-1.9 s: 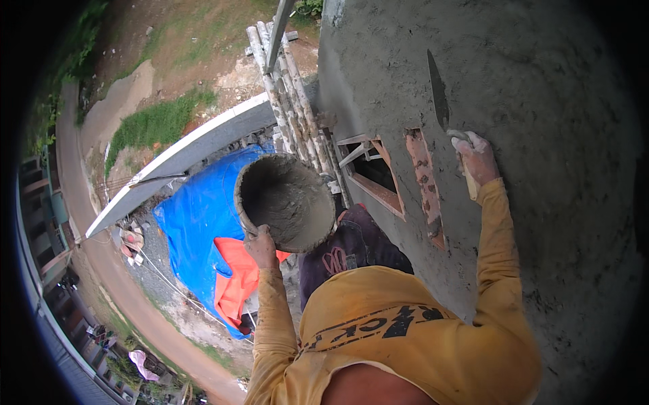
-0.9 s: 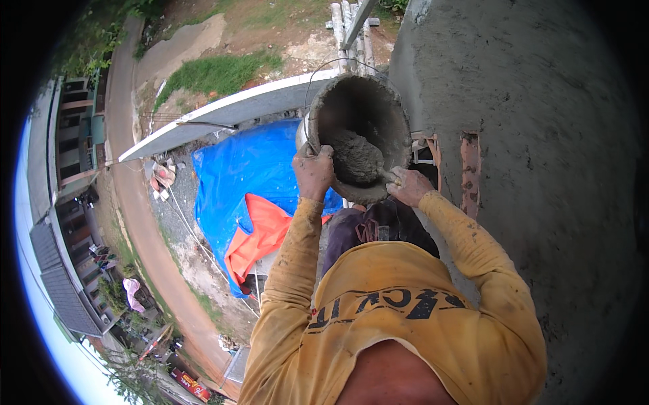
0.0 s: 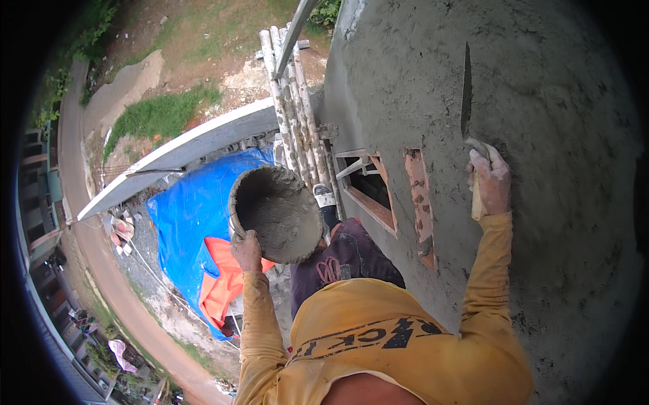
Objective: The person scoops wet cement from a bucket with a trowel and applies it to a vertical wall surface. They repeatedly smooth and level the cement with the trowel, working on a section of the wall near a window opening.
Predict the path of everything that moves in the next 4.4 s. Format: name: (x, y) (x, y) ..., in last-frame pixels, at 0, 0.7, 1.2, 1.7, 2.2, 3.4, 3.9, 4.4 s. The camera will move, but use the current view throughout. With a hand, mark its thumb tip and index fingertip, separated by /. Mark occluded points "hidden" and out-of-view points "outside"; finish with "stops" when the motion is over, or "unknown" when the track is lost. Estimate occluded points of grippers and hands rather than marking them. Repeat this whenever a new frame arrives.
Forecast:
white cement bucket with wire handle: (276, 214) (300, 170) (279, 202) (276, 199) (275, 172) (279, 187) (272, 172) (258, 217)
pointed trowel with wooden handle: (467, 111) (322, 174) (350, 121) (319, 162) (290, 185) (319, 153) (288, 166) (352, 47)
left hand: (250, 234)/(250, 238) (269, 187)/(267, 192) (253, 223)/(253, 230) (253, 207)/(249, 212) (245, 190)/(244, 192) (255, 190)/(250, 190) (238, 194)/(237, 199) (236, 244)/(235, 246)
right hand: (476, 153)/(470, 147) (353, 202)/(357, 192) (371, 136)/(363, 135) (358, 171)/(357, 157) (329, 204)/(330, 188) (338, 162)/(336, 152) (330, 187)/(334, 170) (368, 61)/(367, 63)

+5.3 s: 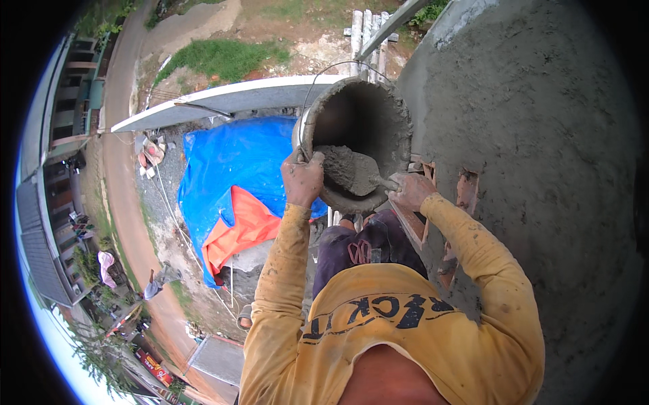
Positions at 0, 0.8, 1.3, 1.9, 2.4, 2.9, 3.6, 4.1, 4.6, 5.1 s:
white cement bucket with wire handle: (354, 145) (295, 193) (342, 150) (337, 138) (333, 152) (353, 157) (318, 176) (312, 183) (359, 149) (337, 140)
pointed trowel with wooden handle: (358, 173) (496, 48) (364, 150) (354, 152) (350, 178) (348, 184) (318, 93) (539, 42) (378, 172) (369, 122)
left hand: (318, 153)/(314, 156) (268, 214)/(266, 217) (315, 166)/(311, 170) (310, 144)/(307, 147) (309, 160)/(305, 162) (321, 161)/(316, 165) (288, 190)/(287, 194) (285, 192)/(280, 188) (331, 144)/(322, 140) (297, 149)/(294, 152)
right hand: (392, 190)/(395, 177) (500, 72)/(497, 75) (374, 173)/(377, 167) (371, 182)/(371, 175) (385, 199)/(386, 190) (378, 210)/(384, 196) (401, 130)/(403, 100) (563, 99)/(564, 91) (391, 183)/(391, 170) (414, 169)/(422, 142)

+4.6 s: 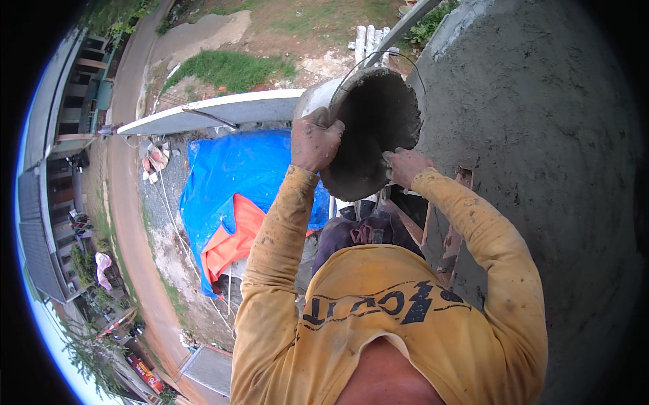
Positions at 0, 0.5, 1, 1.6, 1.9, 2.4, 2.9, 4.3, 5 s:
white cement bucket with wire handle: (363, 132) (343, 130) (313, 181) (349, 139) (365, 130) (340, 134) (319, 178) (379, 128) (318, 172)
pointed trowel with wooden handle: (379, 162) (372, 111) (557, 75) (370, 152) (397, 131) (360, 135) (528, 114) (373, 150) (545, 163)
left hand: (339, 126)/(331, 124) (307, 135)/(304, 139) (286, 187)/(284, 192) (323, 138)/(317, 139) (345, 127)/(331, 135) (303, 140)/(301, 144) (287, 184)/(285, 186) (338, 134)/(334, 138) (289, 177)/(288, 180)
right hand: (392, 171)/(391, 160) (412, 151)/(418, 129) (557, 106)/(555, 107) (388, 166)/(387, 158) (408, 156)/(406, 144) (395, 174)/(400, 157) (527, 147)/(524, 146) (392, 184)/(395, 171) (538, 206)/(538, 200)

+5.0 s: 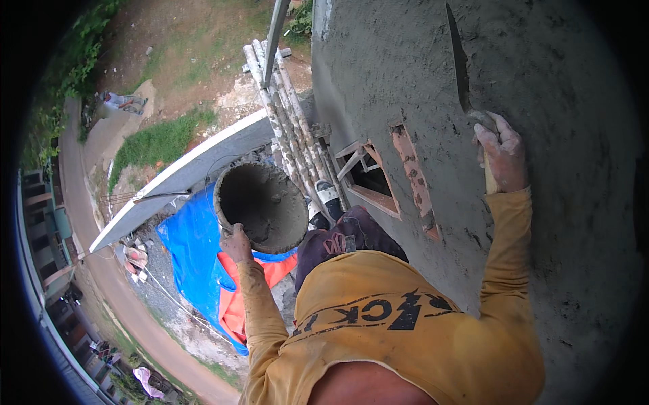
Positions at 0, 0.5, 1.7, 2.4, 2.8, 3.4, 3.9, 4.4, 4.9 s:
white cement bucket with wire handle: (261, 208) (287, 158) (296, 156) (283, 168) (269, 186) (279, 153) (278, 141) (289, 143) (268, 145)
pointed trowel with wooden handle: (462, 81) (294, 145) (337, 142) (300, 150) (483, 81) (294, 136) (300, 164) (318, 158) (286, 131)
left hand: (237, 226)/(238, 229) (263, 184)/(262, 191) (273, 177)/(267, 186) (259, 187)/(256, 184) (244, 205)/(242, 201) (252, 177)/(251, 184) (248, 162)/(247, 166) (261, 172)/(255, 173) (238, 172)/(238, 179)
right hand: (477, 128)/(475, 120) (304, 172)/(306, 155) (349, 168)/(350, 156) (359, 180)/(364, 151) (494, 122)/(488, 117) (309, 165)/(311, 152) (326, 186)/(326, 176) (333, 173)/(330, 157) (339, 161)/(343, 144)

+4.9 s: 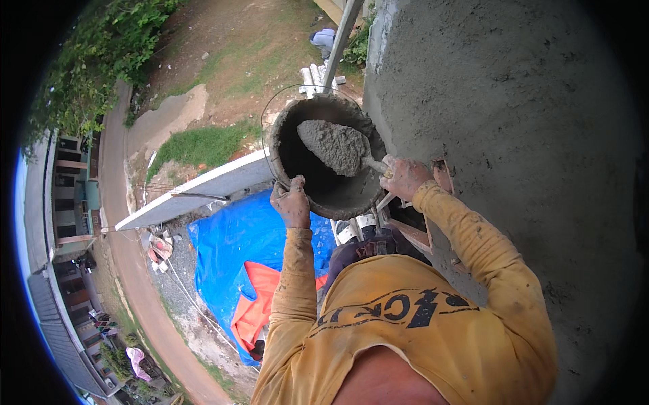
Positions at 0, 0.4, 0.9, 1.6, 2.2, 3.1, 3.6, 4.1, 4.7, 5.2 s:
white cement bucket with wire handle: (327, 158) (311, 192) (316, 183) (331, 156) (332, 161) (322, 164) (309, 205) (305, 216) (287, 289) (302, 289)
pointed trowel with wooden handle: (343, 149) (294, 115) (426, 119) (331, 152) (348, 185) (333, 161) (437, 105) (462, 160) (447, 200) (452, 198)
left hand: (297, 177)/(296, 184) (287, 208)/(284, 206) (294, 198)/(293, 201) (294, 170)/(292, 169) (314, 172)/(311, 172) (295, 186)/(294, 191) (289, 218)/(287, 219) (285, 234)/(282, 233) (275, 308)/(276, 309) (290, 315)/(298, 323)
right hand: (386, 181)/(390, 167) (367, 140)/(362, 125) (452, 162)/(451, 160) (350, 183)/(351, 172) (352, 209)/(358, 197) (377, 190)/(379, 175) (466, 143)/(462, 144) (476, 200)/(477, 195) (449, 211)/(456, 206) (457, 203)/(460, 200)

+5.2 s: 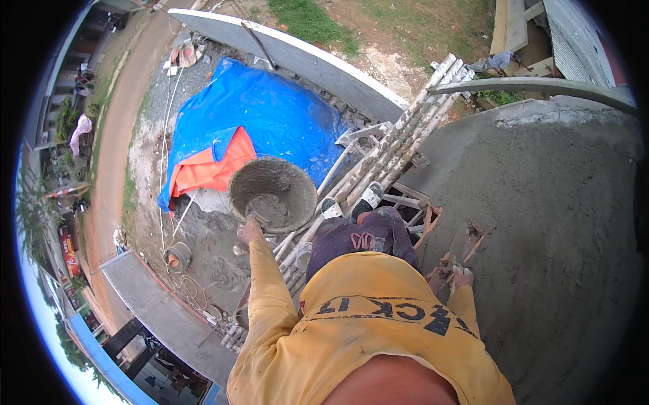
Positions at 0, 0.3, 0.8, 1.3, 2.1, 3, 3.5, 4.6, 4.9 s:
white cement bucket with wire handle: (272, 195) (278, 201) (316, 194) (307, 207) (195, 293) (238, 276) stops
pointed trowel with wooden handle: (453, 261) (459, 243) (469, 208) (418, 131) (390, 128) (306, 164) (285, 167) (301, 162) (284, 181)
left hand: (249, 212)/(247, 224) (269, 209)/(268, 211) (310, 196)/(315, 204) (303, 204)/(303, 206) (263, 299)/(267, 300) (336, 333)/(345, 334) (343, 388)/(344, 389) outside outside
right hand: (454, 268)/(456, 269) (464, 251)/(466, 251) (472, 221)/(476, 217) (434, 160)/(437, 153) (417, 150)/(422, 138) (328, 169)/(334, 161) (304, 164)/(307, 157) (329, 154)/(320, 147) (301, 173)/(300, 163)

